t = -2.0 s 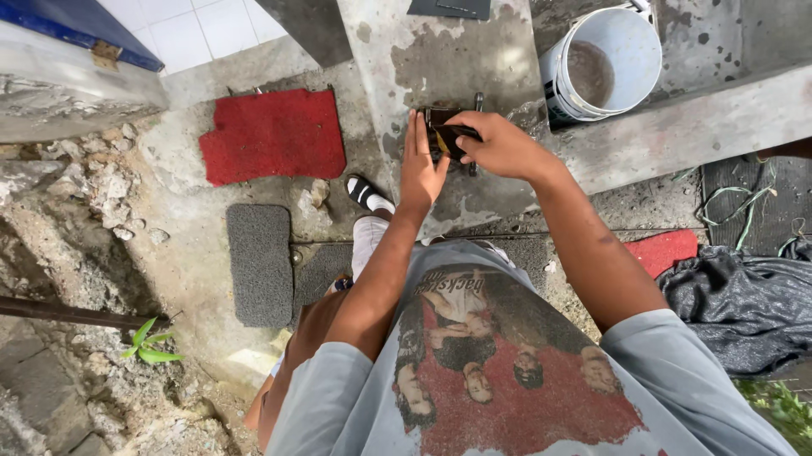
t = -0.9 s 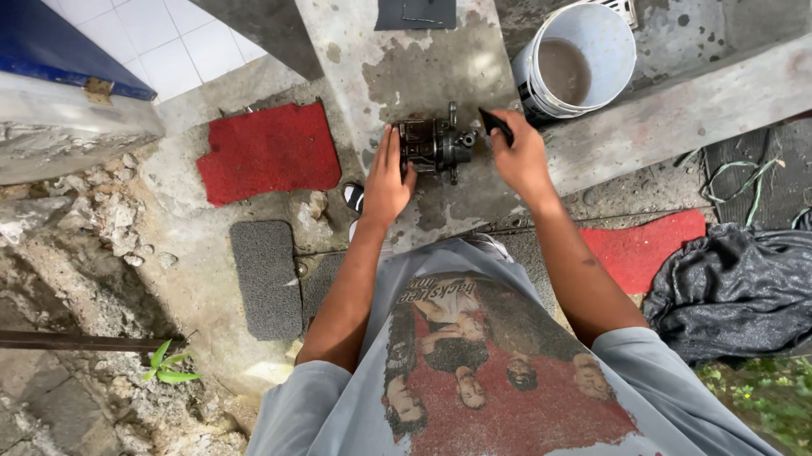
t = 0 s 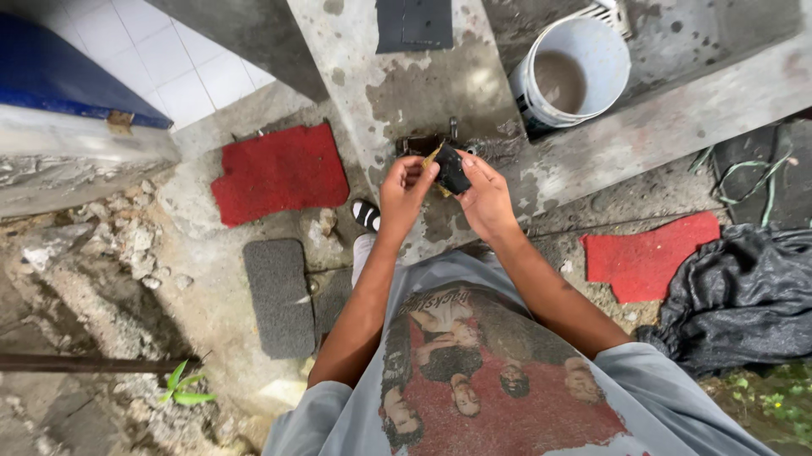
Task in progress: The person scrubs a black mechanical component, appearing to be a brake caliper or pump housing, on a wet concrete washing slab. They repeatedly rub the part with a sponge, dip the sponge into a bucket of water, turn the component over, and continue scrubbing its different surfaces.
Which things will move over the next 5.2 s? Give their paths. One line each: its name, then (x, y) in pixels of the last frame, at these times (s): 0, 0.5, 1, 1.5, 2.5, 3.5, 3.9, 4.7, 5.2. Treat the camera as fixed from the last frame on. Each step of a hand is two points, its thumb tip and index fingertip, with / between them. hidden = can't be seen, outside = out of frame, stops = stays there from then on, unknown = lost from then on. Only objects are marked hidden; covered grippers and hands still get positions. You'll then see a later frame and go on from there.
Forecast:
black and yellow scrubbing sponge: (449, 168) (452, 160) (450, 174) (464, 175) (416, 180) (408, 181) (408, 178) (407, 181) (407, 190)
left hand: (432, 167)/(427, 161) (441, 170)/(442, 166) (435, 165)/(433, 173) (437, 182)/(440, 182) (398, 191)/(410, 129) (388, 192)/(405, 135) (394, 188)/(407, 135) (403, 185)/(410, 133) (401, 185)/(404, 130)
right hand: (466, 165)/(453, 154) (471, 170)/(471, 170) (448, 201)/(472, 162) (468, 186)/(457, 171) (416, 190)/(422, 169) (407, 204)/(413, 178) (411, 205)/(416, 177) (403, 194)/(414, 176) (404, 197)/(415, 176)

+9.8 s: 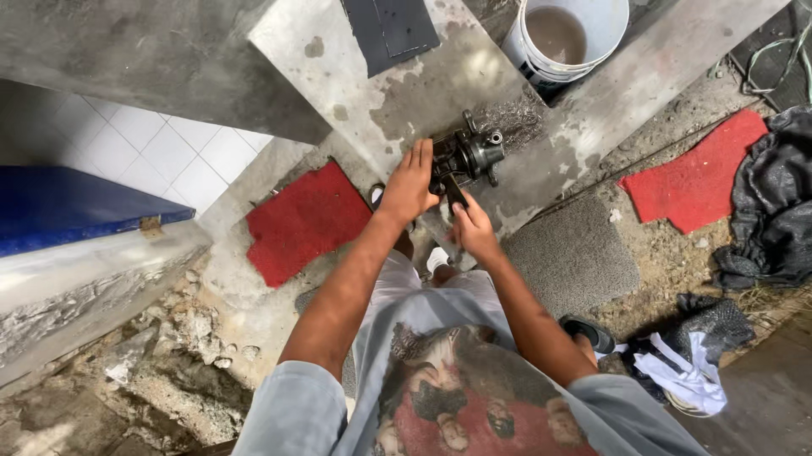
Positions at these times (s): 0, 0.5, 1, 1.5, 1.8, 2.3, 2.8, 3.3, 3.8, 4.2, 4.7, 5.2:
black and yellow scrubbing sponge: (453, 191) (450, 188) (457, 184) (456, 185) (454, 181) (452, 176) (455, 187) (449, 173) (459, 188) (453, 180) (459, 194) (457, 190)

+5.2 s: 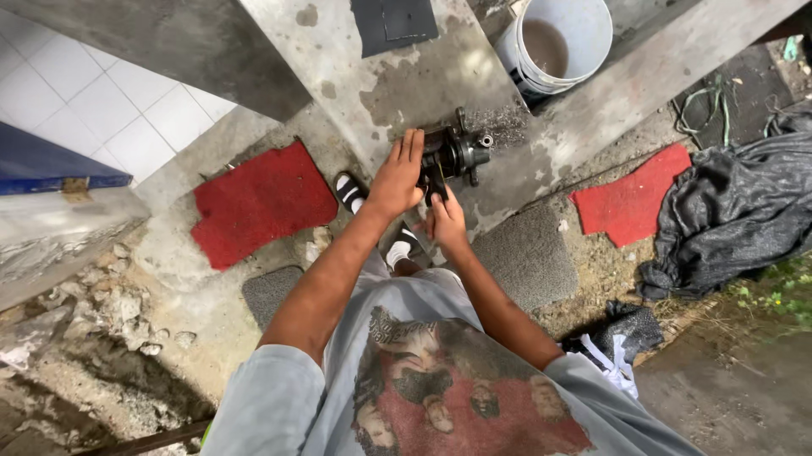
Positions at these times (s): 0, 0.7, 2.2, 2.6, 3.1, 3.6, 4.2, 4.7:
black and yellow scrubbing sponge: (435, 185) (436, 188) (434, 181) (461, 197) (435, 168) (426, 178) (428, 178) (428, 171)
left hand: (415, 186)/(418, 130) (416, 189)/(417, 131) (415, 188)/(417, 129) (426, 172)/(415, 131) (404, 130)/(423, 140) (400, 119)/(421, 143) stops
right hand: (433, 187)/(427, 175) (434, 190)/(427, 178) (434, 189)/(429, 179) (467, 206)/(463, 192) (442, 187)/(445, 166) (428, 191)/(429, 166) stops

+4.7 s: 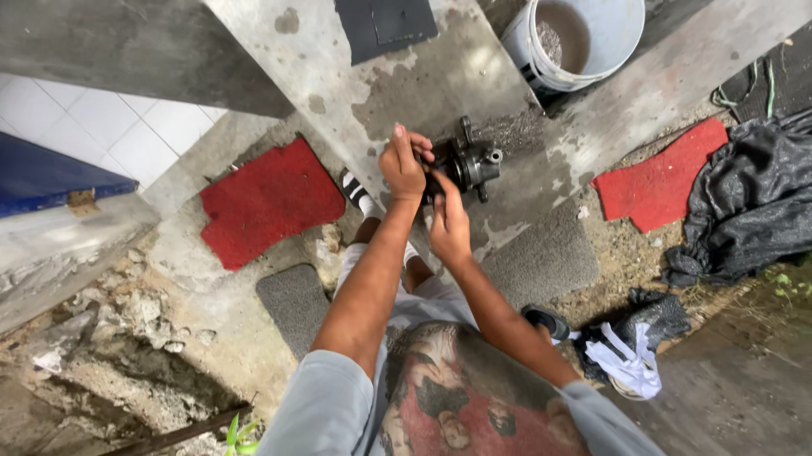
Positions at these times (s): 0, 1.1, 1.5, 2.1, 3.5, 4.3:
black and yellow scrubbing sponge: (433, 182) (437, 200) (434, 184) (468, 218) (434, 200) (434, 182)
right hand: (439, 202)/(438, 177) (441, 204)/(440, 178) (440, 203)/(440, 180) (472, 229)/(468, 209) (441, 205)/(438, 182) (442, 201)/(440, 179)

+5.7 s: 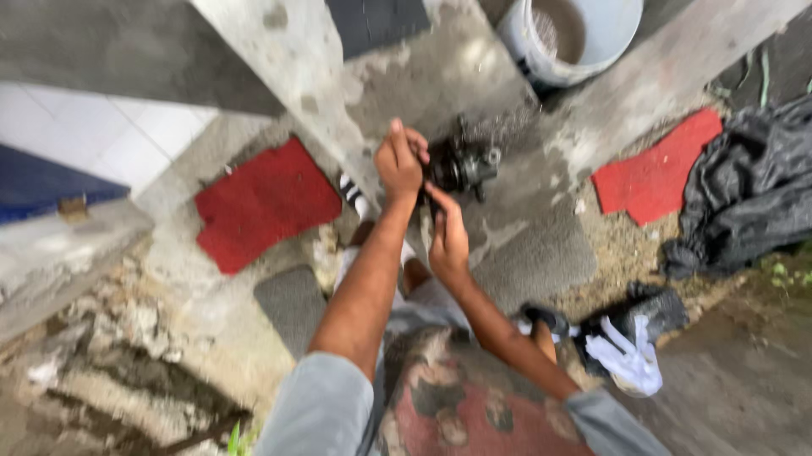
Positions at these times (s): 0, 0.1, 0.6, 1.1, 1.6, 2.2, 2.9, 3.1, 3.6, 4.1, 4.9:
black and yellow scrubbing sponge: (430, 200) (427, 183) (436, 204) (431, 186) (430, 185) (433, 193) (429, 188) (429, 185) (481, 236) (467, 250) (478, 189)
black metal brake caliper: (459, 163) (460, 163) (460, 164) (462, 164) (462, 164) (461, 162) (458, 163) (457, 162) (451, 167) (447, 170) (443, 168)
left hand: (393, 124)/(421, 143) (392, 124)/(421, 142) (393, 124)/(423, 143) (392, 124)/(422, 143) (393, 124)/(423, 145) (393, 124)/(421, 143) (391, 125)/(419, 143) (391, 126)/(418, 144) (394, 122)/(416, 144) (426, 209)/(404, 175) (412, 186)/(391, 160)
right hand: (440, 201)/(433, 181) (440, 200)/(434, 180) (441, 205)/(437, 183) (439, 202)/(436, 181) (440, 203)/(435, 183) (440, 206)/(435, 185) (435, 205)/(432, 184) (435, 202)/(431, 181) (488, 235)/(487, 220) (470, 247)/(468, 235) (491, 195)/(491, 173)

